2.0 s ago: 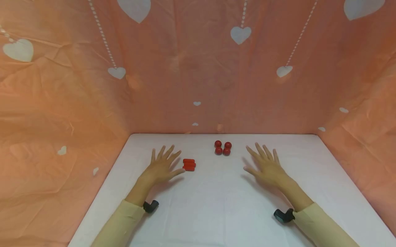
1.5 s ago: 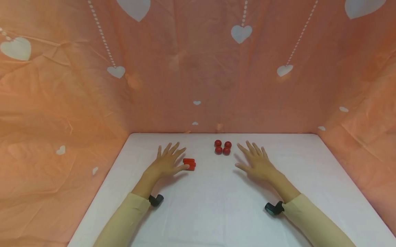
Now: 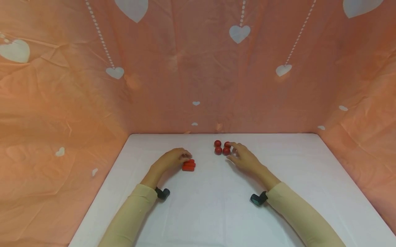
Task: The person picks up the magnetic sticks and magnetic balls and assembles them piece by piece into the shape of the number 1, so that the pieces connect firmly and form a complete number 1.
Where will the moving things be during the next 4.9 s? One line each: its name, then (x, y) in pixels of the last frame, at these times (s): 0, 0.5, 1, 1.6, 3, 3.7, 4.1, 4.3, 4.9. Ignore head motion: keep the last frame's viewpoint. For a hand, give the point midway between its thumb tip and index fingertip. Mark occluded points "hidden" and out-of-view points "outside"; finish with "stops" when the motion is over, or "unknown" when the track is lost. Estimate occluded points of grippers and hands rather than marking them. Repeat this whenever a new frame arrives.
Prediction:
red magnetic stick: (190, 161) (190, 161) (189, 160) (191, 158) (206, 170) (210, 174) (211, 173) (212, 174) (215, 175)
red magnetic ball: (226, 151) (227, 151) (228, 153) (230, 156) (223, 165) (220, 168) (218, 169) (218, 168) (221, 167)
left hand: (187, 160) (186, 161) (186, 161) (188, 160) (205, 172) (208, 177) stops
right hand: (225, 151) (223, 151) (224, 154) (227, 158) (220, 167) stops

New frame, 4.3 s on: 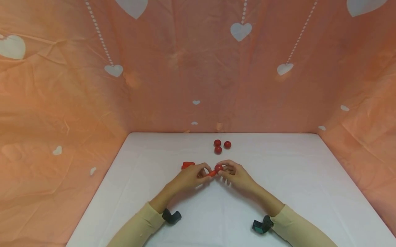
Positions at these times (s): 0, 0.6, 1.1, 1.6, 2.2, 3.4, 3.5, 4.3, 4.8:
red magnetic stick: (212, 174) (215, 175) (219, 172) stops
red magnetic ball: (218, 168) (221, 167) (225, 164) stops
left hand: (209, 178) (209, 177) (206, 168) (208, 157) (214, 150) (217, 151) (217, 152) (214, 156) (212, 157)
right hand: (216, 170) (219, 169) (222, 166) stops

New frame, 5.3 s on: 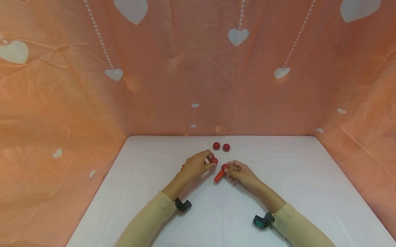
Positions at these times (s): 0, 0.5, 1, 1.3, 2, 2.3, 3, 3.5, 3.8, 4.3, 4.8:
red magnetic ball: (214, 162) (213, 167) (210, 174) (208, 177) (209, 182) (211, 182) (211, 180) (210, 179) (210, 178) stops
left hand: (213, 163) (213, 169) (209, 175) (207, 179) (208, 184) (210, 184) (209, 182) (208, 182) (208, 181) (209, 178) (209, 177)

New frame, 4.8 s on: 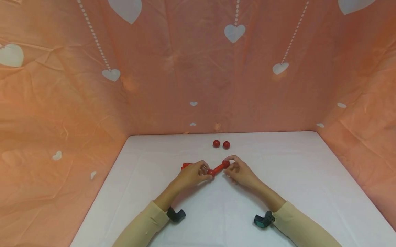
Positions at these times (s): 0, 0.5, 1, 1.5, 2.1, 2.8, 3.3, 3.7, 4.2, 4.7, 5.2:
red magnetic stick: (218, 169) (220, 169) (222, 169) (222, 169) (223, 169) (225, 166) stops
red magnetic ball: (226, 163) (227, 163) (230, 162) (231, 163) (231, 162) (232, 160) stops
red magnetic ball: (211, 173) (212, 173) (215, 173) (216, 173) (218, 172) (219, 169) stops
left hand: (209, 175) (209, 175) (212, 174) (212, 174) (214, 173) (206, 167) (194, 160) (190, 162) (188, 164) stops
right hand: (222, 166) (217, 171) (216, 174) (215, 175) (215, 174) (218, 170) stops

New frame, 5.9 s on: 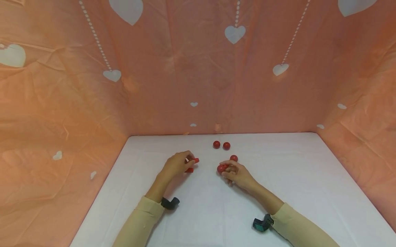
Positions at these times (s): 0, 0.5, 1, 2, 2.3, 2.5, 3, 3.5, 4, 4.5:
red magnetic stick: (194, 161) (199, 163) (204, 165) (211, 173) (212, 175) stops
left hand: (193, 162) (197, 165) (202, 167) (210, 176) (211, 177) stops

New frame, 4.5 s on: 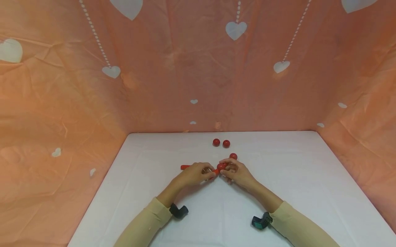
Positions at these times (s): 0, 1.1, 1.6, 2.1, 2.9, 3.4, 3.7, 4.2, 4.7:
red magnetic ball: (216, 142) (216, 142) (216, 142) (216, 142) (216, 143) (215, 145) (215, 145) (215, 147) (215, 151)
left hand: (212, 175) (209, 150) (213, 143) (214, 141) (215, 144) (214, 146) (214, 146) (214, 148) (214, 151)

